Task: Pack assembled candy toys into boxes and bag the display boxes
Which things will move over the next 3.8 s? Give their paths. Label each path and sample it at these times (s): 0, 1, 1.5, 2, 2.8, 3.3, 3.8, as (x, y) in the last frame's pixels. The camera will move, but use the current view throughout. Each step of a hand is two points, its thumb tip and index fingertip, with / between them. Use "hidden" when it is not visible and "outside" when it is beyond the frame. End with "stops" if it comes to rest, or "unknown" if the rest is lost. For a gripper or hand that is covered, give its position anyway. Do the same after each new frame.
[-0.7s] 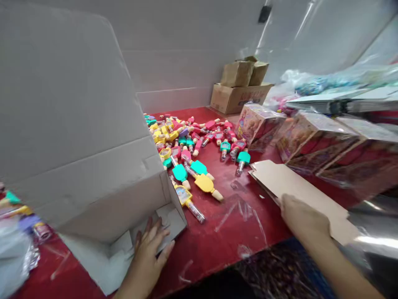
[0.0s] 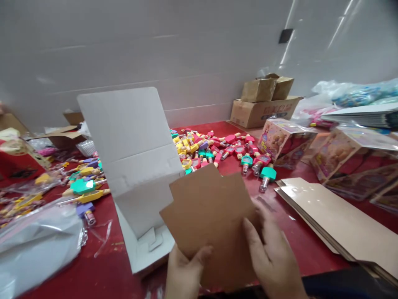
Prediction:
display box with tall lid: (138, 179) (138, 179) (138, 179) (138, 179) (162, 173) (152, 191) (155, 184)
brown cardboard insert: (215, 224) (203, 241) (152, 182) (177, 253) (183, 237) (173, 246) (178, 238)
left hand: (204, 241)/(192, 226) (153, 225)/(141, 213) (101, 188)/(102, 190) (125, 286)/(133, 260) (161, 239)/(162, 225) (142, 244)/(132, 230) (142, 248)/(130, 229)
right hand: (253, 221)/(253, 198) (219, 228)/(224, 196) unknown

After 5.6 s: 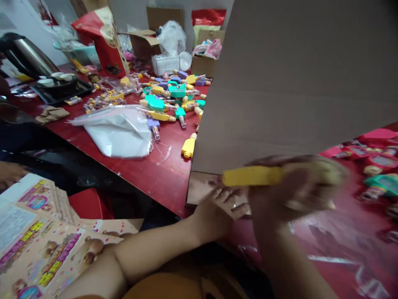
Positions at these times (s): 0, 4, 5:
display box with tall lid: (286, 108) (210, 87) (210, 87)
yellow candy toy: (261, 176) (179, 154) (179, 154)
yellow candy toy: (188, 147) (123, 113) outside
clear candy tube with yellow cap: hidden (317, 231) outside
left hand: (238, 213)/(246, 202) (111, 108)/(133, 124) outside
right hand: (265, 163)/(269, 156) (323, 234)/(298, 225) outside

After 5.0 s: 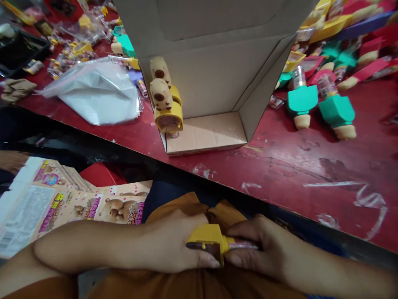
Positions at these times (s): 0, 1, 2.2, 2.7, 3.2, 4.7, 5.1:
display box with tall lid: (215, 66) (232, 36) (217, 6) outside stops
yellow candy toy: (208, 243) (242, 119) (175, 150) (178, 145) stops
clear candy tube with yellow cap: (239, 244) (187, 143) hidden hidden hidden hidden hidden
green candy toy: (336, 110) (336, 110) (336, 110) (290, 110) (217, 110) (199, 94) (199, 94)
green candy toy: (302, 100) (302, 100) (302, 100) (302, 100) (302, 100) (255, 110) (204, 108)
left hand: (218, 267)/(208, 247) (162, 143)/(153, 132) (162, 149)/(164, 140) (66, 136)/(79, 111) (178, 125)/(186, 86) (171, 122)/(179, 81) (173, 121)/(180, 80)
right hand: (222, 257)/(239, 266) (211, 128)/(211, 125) (199, 139)/(207, 125) unknown

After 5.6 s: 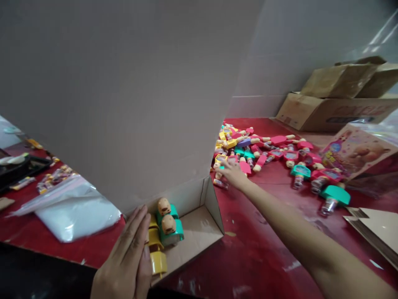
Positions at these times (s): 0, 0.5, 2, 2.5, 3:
green candy toy: (222, 169) (279, 199) (172, 257) stops
yellow candy toy: hidden (221, 173) (219, 166) (211, 183) (188, 230)
left hand: (143, 248)/(150, 215) (145, 246)/(154, 216) (165, 249)/(176, 222) (173, 248)/(174, 230) (172, 247)/(172, 230)
right hand: (220, 169)/(219, 169) (292, 173)/(286, 180) (212, 159)/(215, 160) unknown

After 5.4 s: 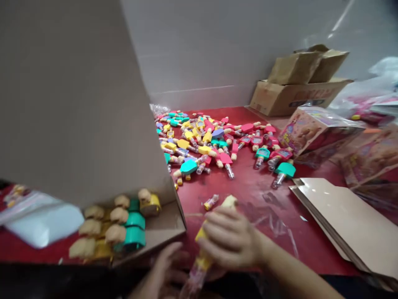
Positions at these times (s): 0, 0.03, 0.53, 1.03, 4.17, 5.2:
yellow candy toy: (208, 238) (206, 241) (189, 249) (157, 220) hidden (149, 216)
red candy toy: hidden hidden hidden hidden (182, 195) (168, 187)
left hand: (184, 274)/(183, 241) (190, 279)/(189, 253) (177, 276)/(185, 295) (125, 231)/(135, 206) (159, 236)/(163, 214) (143, 213)/(152, 199)
right hand: (202, 246)/(198, 236) (202, 260)/(199, 246) (217, 212)/(209, 208) (160, 205)/(165, 206) (177, 185)/(183, 184) (159, 188)/(156, 182)

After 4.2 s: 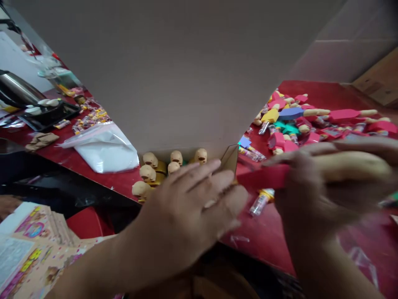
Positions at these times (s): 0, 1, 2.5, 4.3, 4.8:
red candy toy: (280, 176) (230, 159) (227, 164) stops
red candy toy: hidden hidden (262, 186) (230, 180) (230, 180)
red candy toy: hidden hidden hidden (258, 205) (246, 204)
left hand: (238, 215)/(243, 191) (202, 178)/(213, 166) (190, 208)/(200, 174) (190, 187)/(191, 157) (190, 188)/(194, 154)
right hand: (286, 160)/(312, 163) (217, 156)/(224, 148) (269, 175)/(288, 178) (264, 201)/(268, 190) unknown

